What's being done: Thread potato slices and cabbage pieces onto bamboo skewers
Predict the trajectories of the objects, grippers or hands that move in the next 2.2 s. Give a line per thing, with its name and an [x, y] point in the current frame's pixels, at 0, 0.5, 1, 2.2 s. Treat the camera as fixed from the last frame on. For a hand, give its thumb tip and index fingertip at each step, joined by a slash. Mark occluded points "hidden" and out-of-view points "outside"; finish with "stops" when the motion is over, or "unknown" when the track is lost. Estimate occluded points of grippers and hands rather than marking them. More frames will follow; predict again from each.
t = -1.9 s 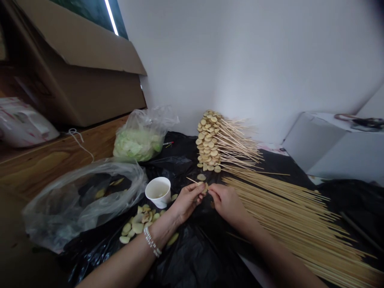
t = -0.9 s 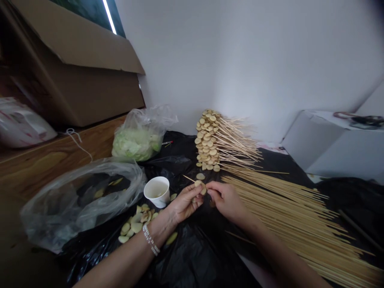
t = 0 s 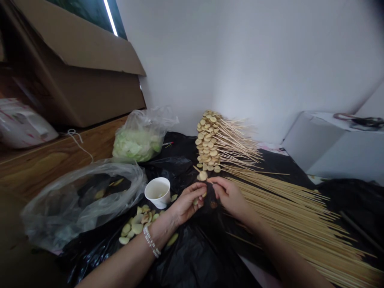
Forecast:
bamboo skewer: [215, 186] [214, 187] [221, 192] [228, 191]
pale potato slice: [203, 175] [202, 176] [196, 180] hidden
left hand: [208, 190]/[206, 186] [199, 181]/[199, 183] [203, 184]/[199, 184] [157, 172]/[161, 175]
right hand: [215, 185]/[207, 182] [214, 185]/[209, 188] [218, 193]/[218, 199] [225, 189]/[224, 194]

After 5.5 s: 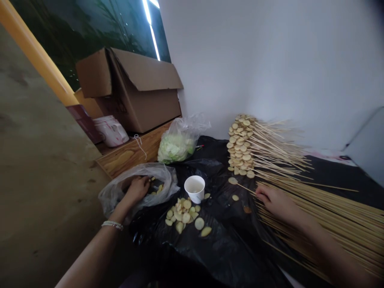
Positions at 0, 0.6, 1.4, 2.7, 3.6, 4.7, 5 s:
bunch of potato slices: [182, 214] [182, 214] [181, 207] [148, 182] stops
bunch of potato slices: hidden hidden hidden [176, 218] [184, 202] [178, 207] [178, 207]
round potato slice: [199, 223] [199, 223] [199, 223] [199, 223] [199, 223] [200, 217] [187, 210]
right hand: [258, 194]/[258, 199] [258, 194]/[257, 198] [260, 187]/[259, 189] [248, 199]/[249, 200] [251, 211]/[247, 210] [252, 212]/[247, 207] [248, 205]/[250, 204]

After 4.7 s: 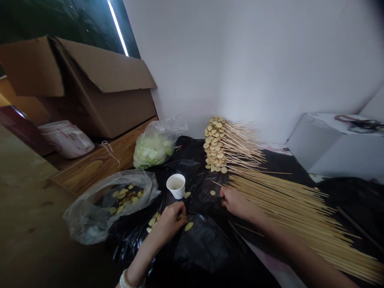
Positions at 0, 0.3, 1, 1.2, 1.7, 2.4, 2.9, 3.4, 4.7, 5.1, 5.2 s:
bunch of potato slices: [154, 222] [154, 222] [161, 222] [162, 221] [154, 222] [120, 202] hidden hidden hidden hidden hidden
small bunch of potato scraps: hidden hidden hidden hidden hidden [153, 224] [154, 223] [152, 224] [129, 244] [148, 245] [132, 239]
round potato slice: [182, 218] [169, 214] hidden hidden hidden hidden hidden hidden hidden hidden hidden
left hand: [184, 219]/[184, 217] [177, 201]/[178, 201] [171, 226]/[165, 218] [172, 227]/[167, 222] [171, 224]/[163, 227] [140, 198]/[140, 200] [158, 226]/[155, 214] [158, 220]/[160, 217] [138, 225]/[135, 235] [144, 226]/[144, 217] [136, 218]/[137, 211]
right hand: [226, 203]/[222, 200] [222, 199]/[224, 198] [212, 193]/[213, 192] [204, 183]/[206, 185] [188, 199]/[186, 194] [193, 196]/[199, 202] [189, 236]/[190, 232] [179, 216]/[179, 215] [164, 209]/[172, 216] [142, 222]/[147, 220] [167, 198]/[169, 195]

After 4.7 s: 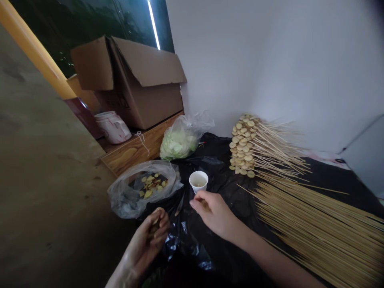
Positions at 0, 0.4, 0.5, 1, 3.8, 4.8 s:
white paper cup: [199, 182] [199, 182] [199, 182] [191, 189] hidden hidden
small bunch of potato scraps: [156, 227] [171, 233] [158, 223] hidden hidden hidden
left hand: [164, 212]/[161, 221] [168, 213]/[169, 206] [162, 205]/[164, 199] [143, 172]/[147, 170] [271, 228]/[314, 254] [269, 184]/[265, 179]
right hand: [190, 203]/[196, 212] [170, 211]/[173, 210] [192, 193]/[193, 190] [201, 199]/[196, 201] [272, 236]/[276, 238] outside

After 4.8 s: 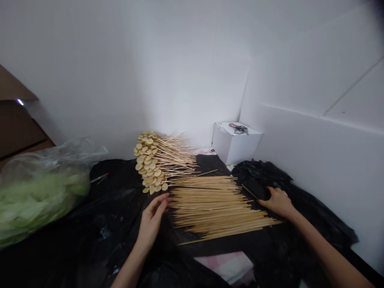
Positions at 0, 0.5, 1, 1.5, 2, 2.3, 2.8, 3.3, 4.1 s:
black smartphone: [256, 190] [240, 186] [203, 189] [200, 200] [201, 202] [202, 201] [199, 200] [199, 199] [196, 198]
left hand: [168, 199]/[169, 195] [211, 201]/[225, 201] [196, 197]/[213, 194] [190, 192]/[209, 189] [192, 193]/[212, 192] [192, 194]/[212, 196] [192, 193]/[210, 192] [191, 193]/[210, 193] [189, 191]/[207, 189]
right hand: [260, 199]/[268, 189] [240, 198]/[252, 176] [201, 201]/[214, 183] [203, 218]/[210, 191] [202, 210]/[210, 180] [208, 182]/[207, 175] [201, 204]/[206, 186] [206, 199]/[206, 186] unknown

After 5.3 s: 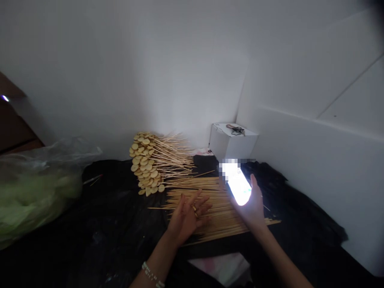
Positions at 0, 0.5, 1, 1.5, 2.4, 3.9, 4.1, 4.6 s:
black smartphone: [236, 182] [257, 183] [254, 189] [258, 193] [255, 191] [215, 194] [204, 197] [203, 200]
left hand: [185, 194]/[201, 190] [187, 194]/[202, 192] [187, 195]/[202, 192] [188, 196]/[202, 192] [188, 196]/[202, 192] [199, 201]/[214, 196] [196, 199]/[214, 194] [194, 200]/[210, 194]
right hand: [234, 196]/[253, 175] [259, 197]/[271, 178] [255, 198]/[267, 184] [266, 207]/[267, 195] [257, 200]/[270, 187] [217, 207]/[236, 188] [207, 211]/[226, 191] [201, 215]/[224, 196]

